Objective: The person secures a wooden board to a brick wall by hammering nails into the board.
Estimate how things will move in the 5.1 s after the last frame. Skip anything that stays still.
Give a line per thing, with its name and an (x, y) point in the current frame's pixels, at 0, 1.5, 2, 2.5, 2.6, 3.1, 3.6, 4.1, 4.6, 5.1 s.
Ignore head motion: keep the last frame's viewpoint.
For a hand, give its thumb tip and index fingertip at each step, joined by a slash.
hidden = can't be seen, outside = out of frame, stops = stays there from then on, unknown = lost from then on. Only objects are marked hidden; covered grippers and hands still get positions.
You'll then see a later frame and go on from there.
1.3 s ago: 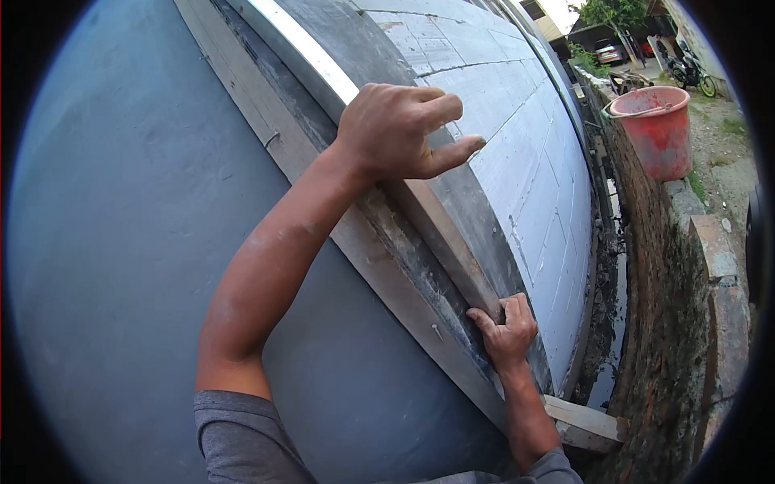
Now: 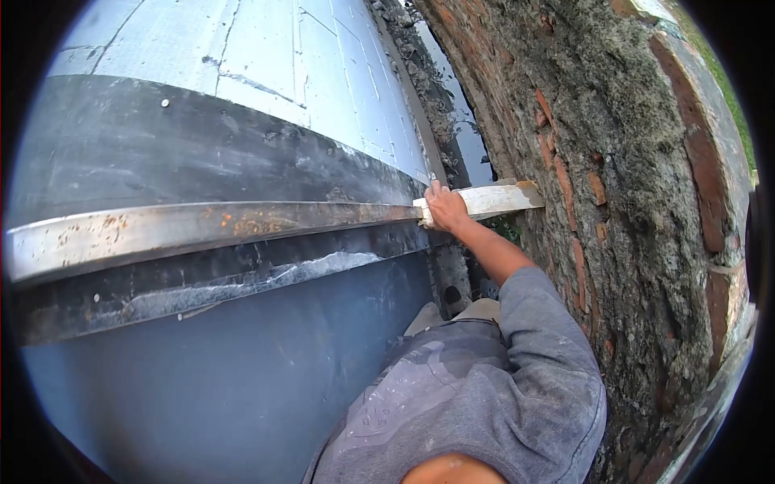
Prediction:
claw hammer: hidden hidden hidden hidden (308, 313) (308, 319) (302, 282) (311, 278) (318, 307) (333, 274)
long rusty metal bar: (242, 223) hidden hidden hidden (106, 400) (252, 242) (255, 232) (268, 229) (278, 229) (274, 234)

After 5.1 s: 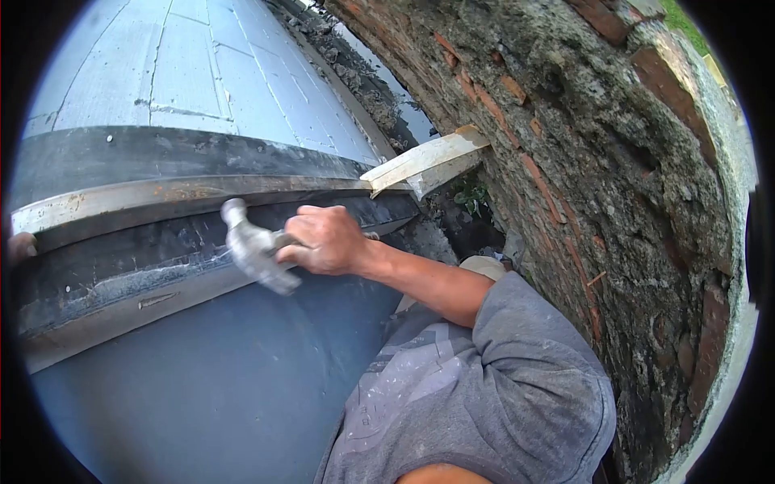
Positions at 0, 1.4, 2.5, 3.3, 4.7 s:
claw hammer: (276, 246) (381, 191) (451, 241) (439, 221) hidden
long rusty metal bar: (194, 196) (160, 205) (179, 199) (116, 226) (116, 226)
right hand: (282, 255)/(304, 237) (381, 192)/(394, 204) (450, 253)/(458, 251) (438, 242)/(450, 242) unknown

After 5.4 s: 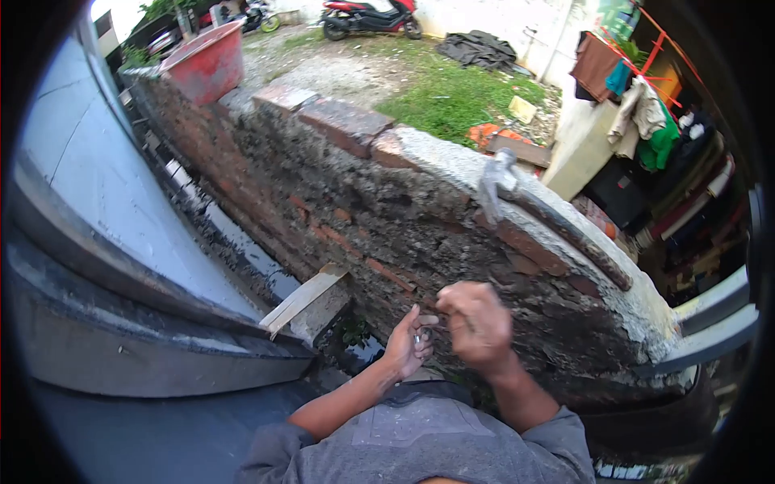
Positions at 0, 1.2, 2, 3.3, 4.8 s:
bunch of metal nails: (419, 340) (394, 364) (390, 373) (375, 327) (339, 354)
left hand: (411, 309)/(433, 323) (398, 347)/(403, 339) (392, 358)/(400, 355) (364, 318)/(367, 311) (339, 345)/(344, 352)
right hand: (465, 303)/(456, 295) (575, 234)/(585, 224) (576, 233)/(584, 223) (369, 333)/(374, 333) (547, 201)/(566, 183)

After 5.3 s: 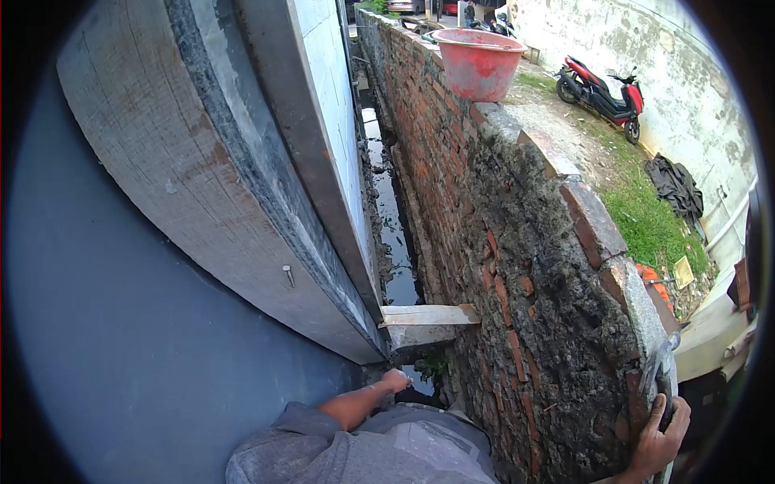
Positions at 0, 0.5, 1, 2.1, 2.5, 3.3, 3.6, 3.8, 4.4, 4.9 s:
left hand: (415, 381)/(404, 387) (406, 387)/(396, 387) (402, 393)/(394, 390) (404, 391)/(396, 390) (407, 387)/(398, 387) (404, 405)/(396, 405) (401, 414)/(393, 414) (397, 415)/(391, 416) (401, 418)/(396, 420) (398, 417)/(396, 420)
right hand: (666, 400)/(674, 404) (666, 399)/(675, 402) (665, 398)/(675, 402) (664, 398)/(684, 394) (663, 399)/(682, 397) (662, 398)/(682, 390) (662, 401)/(682, 389) (661, 403)/(681, 390) (659, 406)/(680, 392) (657, 412)/(679, 396)

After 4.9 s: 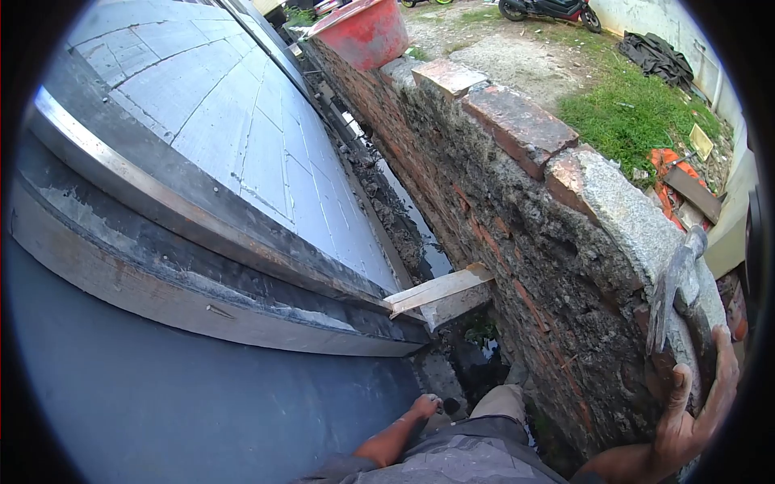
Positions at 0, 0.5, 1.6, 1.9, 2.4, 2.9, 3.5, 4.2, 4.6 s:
right hand: (691, 368)/(723, 333) (673, 365)/(721, 331) (689, 374)/(721, 341) stops

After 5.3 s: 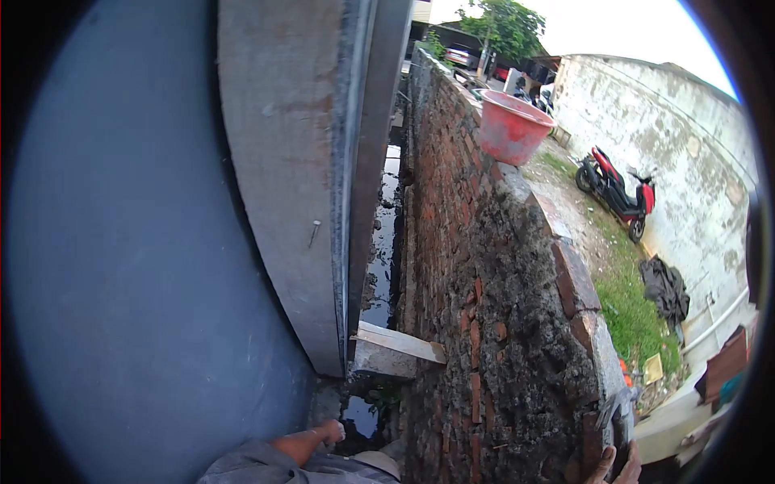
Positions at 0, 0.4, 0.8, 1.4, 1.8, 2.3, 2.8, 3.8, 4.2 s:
left hand: (338, 440)/(338, 439) (338, 443)/(339, 443) (336, 439)/(337, 438) (333, 436)/(332, 436) (331, 436)/(329, 436) (332, 436)/(331, 436) (332, 435)/(331, 436) (330, 435)/(327, 436) (324, 433)/(326, 432)

